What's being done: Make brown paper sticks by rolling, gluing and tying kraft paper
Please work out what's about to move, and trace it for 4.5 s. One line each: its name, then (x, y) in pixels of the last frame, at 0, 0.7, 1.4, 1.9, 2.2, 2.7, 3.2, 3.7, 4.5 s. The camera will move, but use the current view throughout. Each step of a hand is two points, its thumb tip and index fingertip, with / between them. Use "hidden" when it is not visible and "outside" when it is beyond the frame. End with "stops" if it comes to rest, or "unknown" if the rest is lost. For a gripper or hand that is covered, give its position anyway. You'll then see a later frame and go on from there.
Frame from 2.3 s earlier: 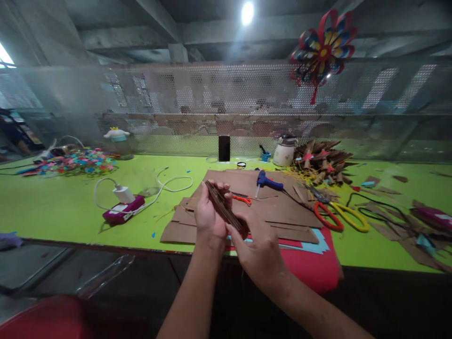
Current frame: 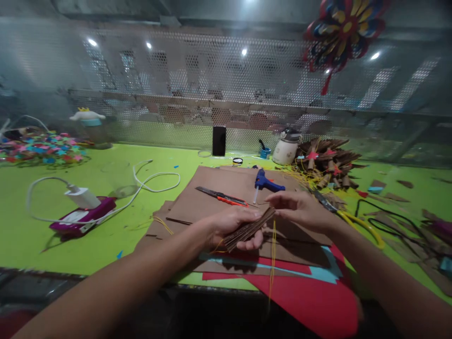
folded brown kraft paper bundle: (249, 230) (239, 219) (239, 217) (232, 210) (233, 212) stops
blue hot glue gun: (266, 183) (262, 181) (262, 177) (279, 184) (279, 186) (278, 188) stops
yellow string: (273, 254) (262, 245) (259, 244) (247, 238) (247, 235) (248, 237) stops
left hand: (262, 215)/(265, 228) (249, 203)/(256, 216) (247, 199)/(252, 208) (238, 194)/(239, 203) (237, 195)/(241, 204) (239, 196)/(242, 206) stops
right hand: (274, 213)/(266, 205) (271, 186)/(271, 182) (266, 184)/(266, 177) (283, 192)/(277, 208) (278, 196)/(276, 212) (277, 199)/(275, 211) (277, 201)/(277, 214) (275, 205)/(277, 217) (274, 202)/(275, 213)

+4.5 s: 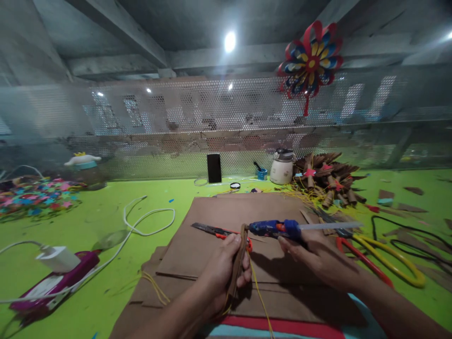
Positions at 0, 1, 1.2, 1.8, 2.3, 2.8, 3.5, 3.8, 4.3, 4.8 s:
folded brown kraft paper bundle: (238, 261) (236, 251) (236, 250) (237, 261) (239, 261) (242, 263) (245, 261) (246, 266) (242, 265) (227, 240)
blue hot glue gun: (282, 230) (276, 234) (275, 233) (283, 232) (284, 215) (267, 211) (271, 213) stops
yellow string: (259, 295) hidden hidden (263, 303) (265, 307) (267, 315) (267, 312) (270, 317) (271, 318) (261, 317)
left hand: (243, 235)/(247, 247) (239, 232)/(244, 249) (240, 231)/(244, 248) (243, 235)/(244, 246) (246, 234)/(246, 250) (251, 240)/(250, 252) (256, 242)/(254, 252) (255, 242)/(257, 251) (253, 239)/(250, 252) (233, 225)/(239, 226)
right hand: (282, 241)/(286, 253) (283, 246)/(280, 248) (286, 247)/(281, 245) (286, 246)/(291, 259) (285, 224)/(285, 229) (275, 214)/(271, 209) (259, 219)/(251, 214) (251, 235)/(247, 214) (273, 211)/(269, 205) (289, 207)/(280, 202)

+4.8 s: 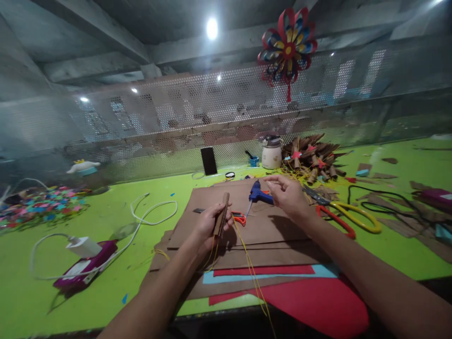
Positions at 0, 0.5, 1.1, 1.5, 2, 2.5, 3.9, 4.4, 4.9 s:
folded brown kraft paper bundle: (221, 217) (226, 219) (229, 218) (235, 229) (234, 229) (235, 232) (241, 227) (242, 229) (240, 232)
yellow string: (251, 266) (254, 271) (260, 282) hidden hidden hidden (252, 237) (257, 246) (266, 282)
left hand: (225, 204)/(231, 204) (228, 204)/(235, 209) (233, 202)/(243, 207) (243, 211)/(250, 219) (241, 210)/(246, 217) (242, 213)/(246, 219) (243, 218)/(246, 226) (245, 216)/(246, 227) (246, 214)/(249, 222)
right hand: (269, 183)/(263, 181) (256, 196)/(265, 214) (242, 248)/(251, 250) (244, 271)/(249, 274) (244, 267)/(248, 272) (244, 271)/(247, 278) unknown

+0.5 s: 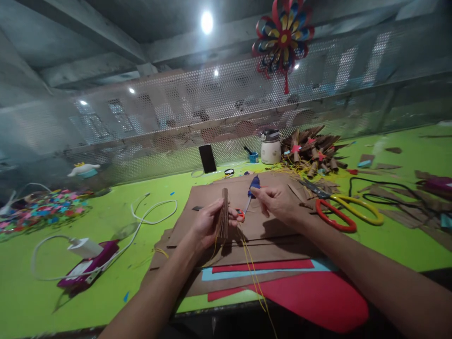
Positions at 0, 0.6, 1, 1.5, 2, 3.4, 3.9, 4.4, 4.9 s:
folded brown kraft paper bundle: (223, 218) (225, 217) (230, 228) (230, 227) (231, 230) (238, 225) (239, 227) (238, 230) (233, 222)
yellow string: (251, 268) (257, 280) hidden hidden hidden (249, 234) (255, 243) (264, 279) (255, 255)
left hand: (225, 202)/(232, 207) (229, 200)/(239, 204) (238, 209)/(245, 217) (236, 208)/(242, 215) (237, 211)/(242, 217) (240, 216)/(244, 224) (242, 213)/(243, 225) (243, 212)/(246, 220) (241, 206)/(245, 209)
right hand: (252, 193)/(261, 211) (238, 246)/(247, 248) (239, 270)/(244, 272) (239, 266)/(243, 271) (238, 270)/(242, 277) unknown

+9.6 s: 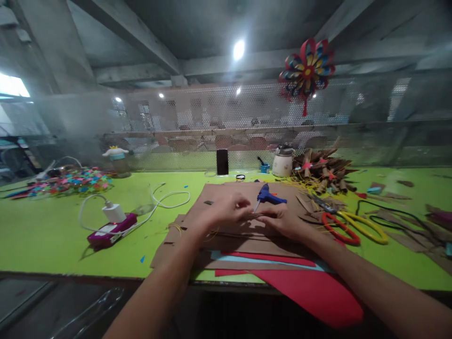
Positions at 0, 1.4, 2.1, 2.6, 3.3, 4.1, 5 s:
folded brown kraft paper bundle: (242, 218) (250, 213) (238, 222) (242, 210) (231, 193) (233, 201) (231, 201)
blue hot glue gun: (268, 197) (268, 197) (267, 193) (272, 186) stops
orange utility knife: (210, 202) (289, 174) (291, 183) (293, 189) stops
yellow string: hidden (282, 233) (277, 244) (281, 233) (281, 195) (255, 211) (274, 207)
left hand: (251, 210)/(249, 210) (257, 218)/(260, 219) (246, 224)/(245, 225) (249, 212)/(250, 216) (243, 195)/(248, 192) (243, 202)/(244, 203) (243, 202)/(237, 206)
right hand: (259, 219)/(254, 219) (286, 178)/(293, 180) (278, 203)/(281, 201) (284, 192)/(285, 191) (316, 203)/(312, 213) (274, 215)/(270, 219) (255, 234)/(253, 235)

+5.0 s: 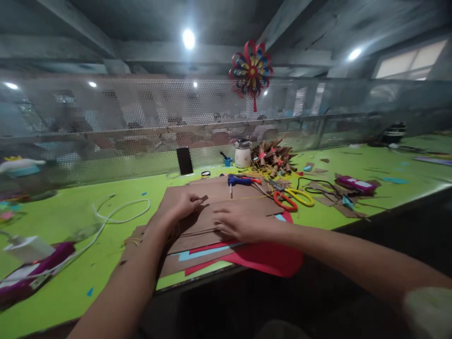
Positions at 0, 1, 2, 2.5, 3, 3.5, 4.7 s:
folded brown kraft paper bundle: (196, 202) (203, 212) stops
yellow string: (237, 199) (242, 203) (241, 208) stops
left hand: (208, 200)/(203, 206) (213, 208)/(211, 213) (213, 211)/(211, 212) (213, 210)/(212, 211) (215, 210)/(210, 213) (216, 211)/(212, 215) (213, 210)/(213, 210)
right hand: (219, 229)/(219, 230) (268, 172)/(270, 180) (269, 169)/(268, 170) (266, 157)/(268, 159) (265, 115)/(264, 117) (215, 148)/(219, 149) (260, 179)/(265, 177)

